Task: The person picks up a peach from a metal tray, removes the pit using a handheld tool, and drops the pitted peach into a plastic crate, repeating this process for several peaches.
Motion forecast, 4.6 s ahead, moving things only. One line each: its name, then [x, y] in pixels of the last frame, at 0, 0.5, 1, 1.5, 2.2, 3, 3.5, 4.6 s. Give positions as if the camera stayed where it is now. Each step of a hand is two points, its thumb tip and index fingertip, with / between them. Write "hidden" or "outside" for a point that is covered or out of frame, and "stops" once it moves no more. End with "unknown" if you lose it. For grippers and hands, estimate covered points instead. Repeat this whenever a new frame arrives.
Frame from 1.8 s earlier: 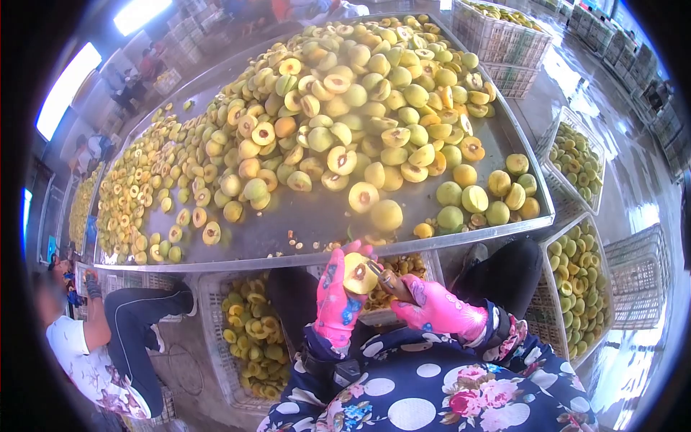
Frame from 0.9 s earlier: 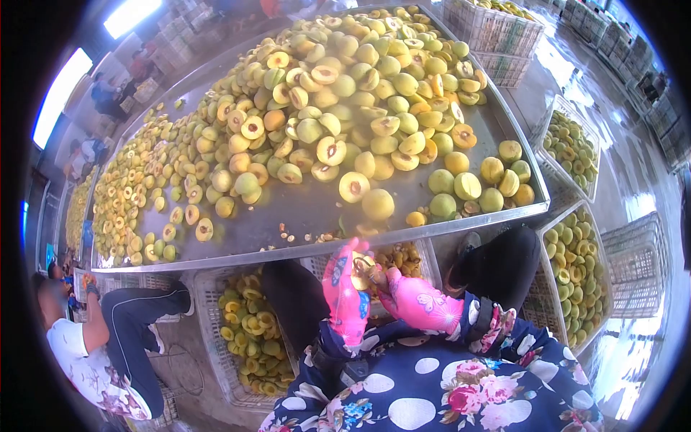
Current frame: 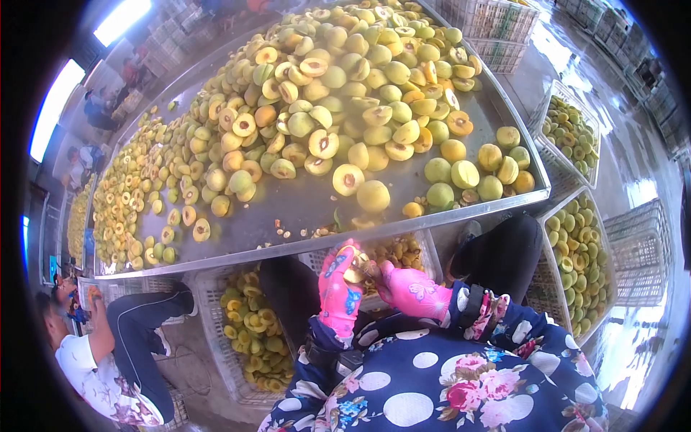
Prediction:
wooden-handled pitting tool: [370, 269] [368, 277] [366, 280] [369, 290] [356, 285] [349, 287] [348, 292] [397, 281]
yellow peach half: [355, 268] [358, 271] [356, 270] [364, 280] [349, 270] [349, 269] [351, 270] hidden
left hand: [346, 251]/[348, 243] [346, 253]/[344, 249] [347, 253]/[350, 249] [363, 266]/[366, 265] [337, 253]/[343, 249] [338, 255]/[347, 253] [338, 257]/[344, 250] [302, 166]/[294, 166]
right hand: [380, 288]/[386, 277] [376, 290]/[378, 283] [372, 298]/[374, 299] [380, 305]/[390, 309] [361, 302]/[379, 308] [356, 305]/[368, 311] [352, 308]/[360, 315] [400, 295]/[409, 292]

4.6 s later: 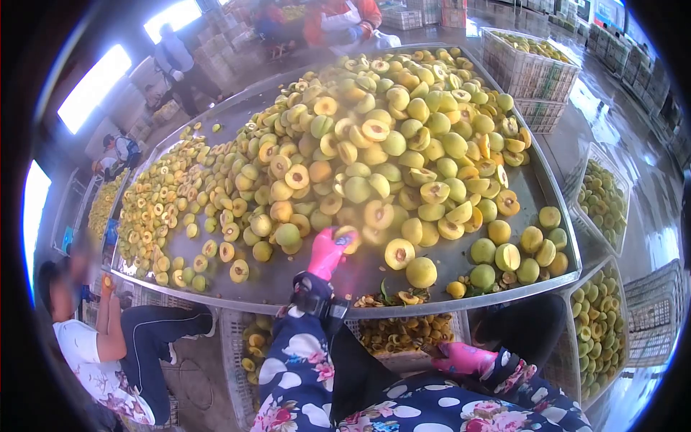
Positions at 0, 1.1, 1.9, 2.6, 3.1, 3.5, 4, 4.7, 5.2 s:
wooden-handled pitting tool: [431, 351] [424, 347] [413, 344] [416, 356] [413, 372] [401, 366] [422, 352] [412, 344] [422, 348]
yellow-green peach half: [347, 239] [401, 339] [407, 338] [413, 346] [403, 363] [397, 340] hidden hidden hidden
greenish peach half: [287, 234] [287, 234] [287, 234] [287, 234] [287, 234] [287, 234] [287, 234] [324, 291] [393, 335]
left hand: [356, 234]/[346, 230] [391, 324]/[407, 313] [402, 323]/[403, 317] [410, 337]/[419, 341] [411, 343]/[416, 343] [382, 330]/[394, 324] [263, 300]/[255, 295] [298, 281]/[323, 272] [369, 325]/[394, 310]
right hand: [433, 364]/[441, 361] [425, 369]/[430, 357] [418, 363]/[420, 360] [422, 380]/[430, 380] [418, 387]/[427, 390] [408, 380]/[409, 389] [421, 365]/[431, 364] [414, 363]/[413, 360] [420, 371]/[415, 364]

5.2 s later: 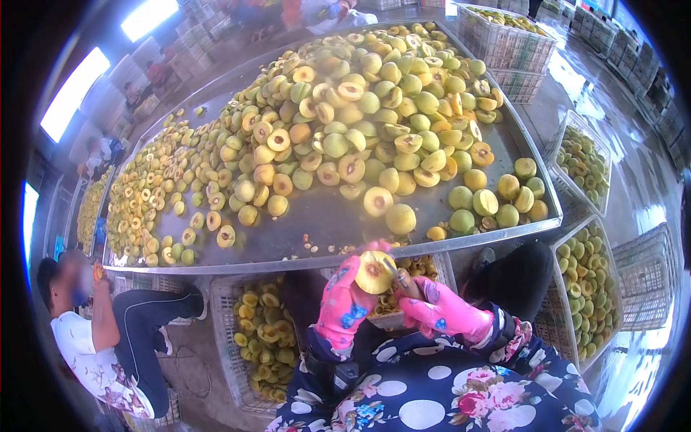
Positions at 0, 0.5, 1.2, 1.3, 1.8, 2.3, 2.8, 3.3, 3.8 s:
wooden-handled pitting tool: [404, 281] [405, 291] [395, 298] [394, 301] [394, 304] [390, 311] [421, 306] [438, 287] [403, 279]
greenish peach half: [374, 271] [363, 284] [374, 292] [375, 295] [382, 292] [369, 294] hidden hidden hidden
yellow peach half: [378, 201] [378, 201] [378, 201] [378, 201] [378, 201] [378, 201] [378, 201] [367, 208] [379, 269]
left hand: [348, 256]/[372, 243] [337, 265]/[369, 254] [352, 266]/[377, 263] [360, 265]/[383, 269] [377, 273]/[382, 270] [352, 274]/[368, 273] [351, 216]/[336, 211] [358, 197]/[374, 197] [357, 248]/[381, 243]
right hand: [404, 304]/[399, 300] [408, 313]/[410, 305] [404, 318]/[411, 309] [405, 320]/[412, 312] [403, 321]/[408, 318] [404, 330]/[406, 342] [422, 316]/[431, 310] [440, 303]/[444, 308] [408, 300]/[414, 293]

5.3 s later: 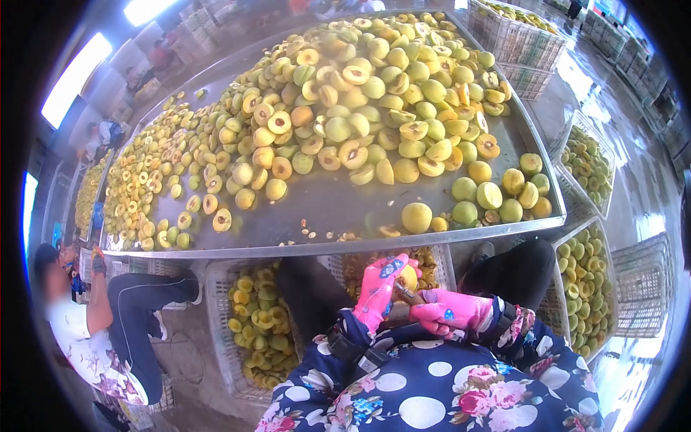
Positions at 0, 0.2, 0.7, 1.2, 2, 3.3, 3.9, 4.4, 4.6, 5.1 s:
wooden-handled pitting tool: [408, 296] [405, 294] [421, 286] [409, 295] [401, 263] [387, 282] [386, 285] [399, 281] [412, 302] [409, 293]
yellow peach half: [406, 279] [403, 278] [366, 274] hidden hidden hidden hidden hidden hidden hidden
yellow peach half: [276, 189] [276, 189] [276, 189] [276, 189] [353, 240] [376, 268] [381, 270] [289, 272] hidden hidden
left hand: [402, 256]/[411, 260] [396, 258]/[410, 263] [354, 254]/[361, 251] [270, 191]/[256, 188] [329, 225]/[352, 214] [365, 250]/[380, 245] [366, 253]/[381, 247] [287, 259]/[286, 251] [257, 255]/[251, 247] [335, 162]/[334, 151]
right hand: [414, 311]/[424, 325] [413, 311]/[417, 324] [425, 305]/[426, 316] [411, 307]/[422, 302] [401, 281]/[394, 283] [389, 302]/[389, 286] [395, 302]/[400, 320] [403, 301]/[400, 314] [415, 312]/[419, 306] [418, 305]/[424, 300]

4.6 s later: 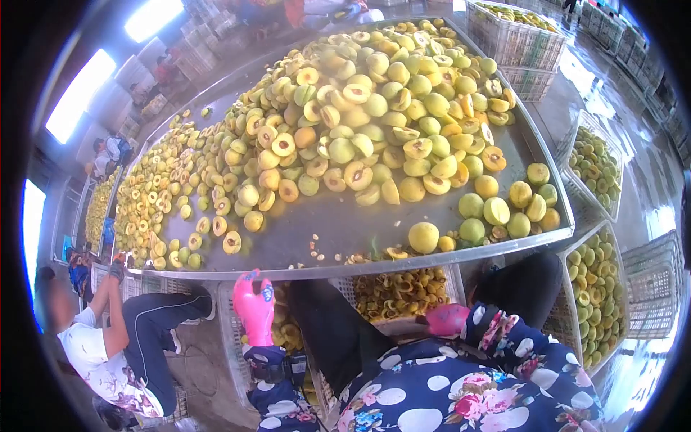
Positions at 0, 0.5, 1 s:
wooden-handled pitting tool: [421, 320] [418, 311] [426, 292]
left hand: [267, 279]/[261, 271] [341, 184]/[338, 172] [329, 215]/[345, 212]
right hand: [424, 330]/[428, 323] [426, 323]/[433, 317] [427, 308]/[431, 309]

